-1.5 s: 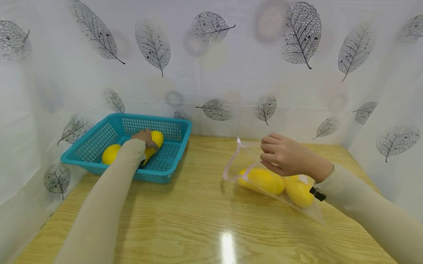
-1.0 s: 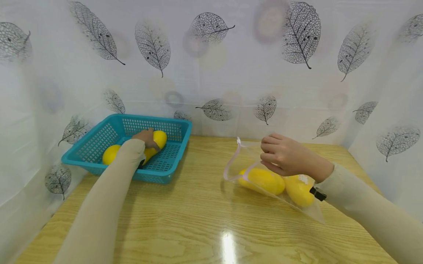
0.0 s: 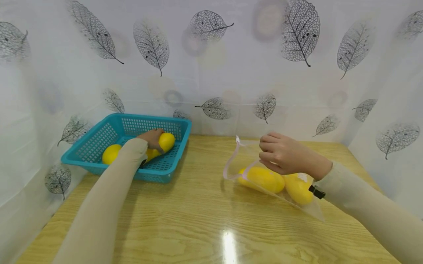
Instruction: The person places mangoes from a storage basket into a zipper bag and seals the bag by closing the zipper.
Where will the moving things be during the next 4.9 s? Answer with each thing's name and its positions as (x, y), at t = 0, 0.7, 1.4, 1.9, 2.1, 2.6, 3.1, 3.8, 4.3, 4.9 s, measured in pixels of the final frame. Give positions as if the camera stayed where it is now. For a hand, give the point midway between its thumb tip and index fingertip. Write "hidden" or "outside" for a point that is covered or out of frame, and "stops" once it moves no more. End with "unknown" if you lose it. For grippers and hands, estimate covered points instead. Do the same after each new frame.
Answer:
left hand: (164, 142) (160, 141) (158, 145) stops

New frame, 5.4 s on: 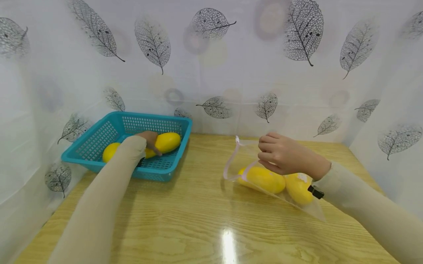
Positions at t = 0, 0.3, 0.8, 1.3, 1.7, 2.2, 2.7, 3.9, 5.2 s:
yellow mango: (165, 144) (165, 144) (165, 144) (166, 143) (166, 143) (166, 141) (164, 136) (163, 129) (162, 123)
left hand: (157, 148) (158, 149) (159, 148) (162, 144) (162, 144) (159, 144) (158, 140) (158, 132) (159, 126)

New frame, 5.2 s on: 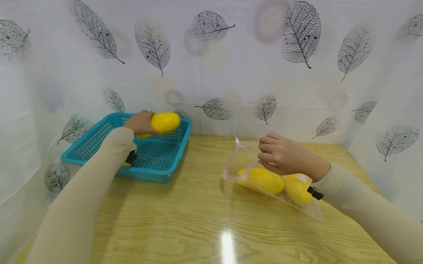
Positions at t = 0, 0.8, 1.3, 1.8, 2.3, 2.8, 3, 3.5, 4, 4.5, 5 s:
yellow mango: (162, 124) (160, 123) (158, 121) (157, 121) (157, 122) (161, 121) (163, 121) (165, 119) (170, 118) (181, 123) (190, 128)
left hand: (159, 127) (157, 126) (155, 124) (154, 123) (155, 125) (159, 124) (160, 124) (161, 122) (165, 120) (177, 125) (186, 131)

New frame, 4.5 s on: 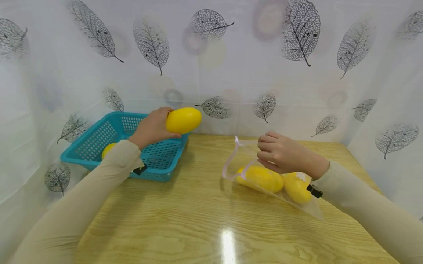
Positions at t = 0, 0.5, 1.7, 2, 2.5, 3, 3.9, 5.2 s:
yellow mango: (180, 122) (189, 127) (210, 145) (214, 149) (222, 153) (229, 158) (238, 162) (243, 165)
left hand: (176, 124) (185, 130) (205, 148) (210, 151) (217, 154) (224, 158) (235, 163) (242, 165)

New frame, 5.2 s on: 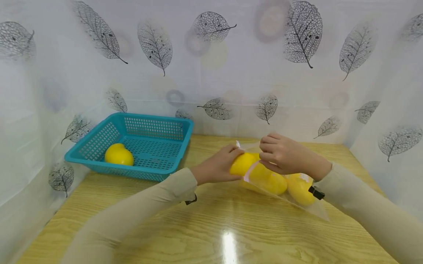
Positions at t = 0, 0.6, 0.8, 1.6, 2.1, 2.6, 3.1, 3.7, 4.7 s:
yellow mango: (245, 165) (244, 170) (244, 171) (253, 168) (249, 169) (249, 169) (261, 165) (267, 156) (260, 168)
clear zipper bag with mangoes: (273, 177) (274, 179) (275, 179) (274, 178) (274, 178) (274, 178) (274, 171) (263, 155) (260, 159)
left hand: (244, 166) (243, 171) (237, 170) (240, 167) (234, 165) (232, 178) (237, 162) (238, 129) (223, 152)
right hand: (263, 161) (263, 160) (263, 161) (263, 159) (265, 159) (264, 158) (267, 152) (277, 140) (280, 133)

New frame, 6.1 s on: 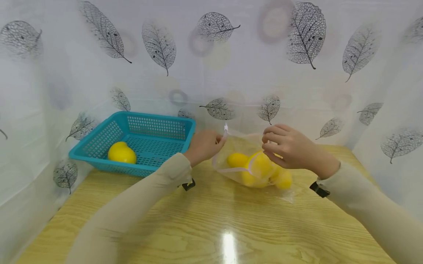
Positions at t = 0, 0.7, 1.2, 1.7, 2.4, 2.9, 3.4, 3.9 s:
left hand: (222, 145) (217, 142) (210, 144) (206, 142) (196, 137) (187, 138) (182, 134) (175, 131)
right hand: (264, 151) (260, 151) (256, 151) stops

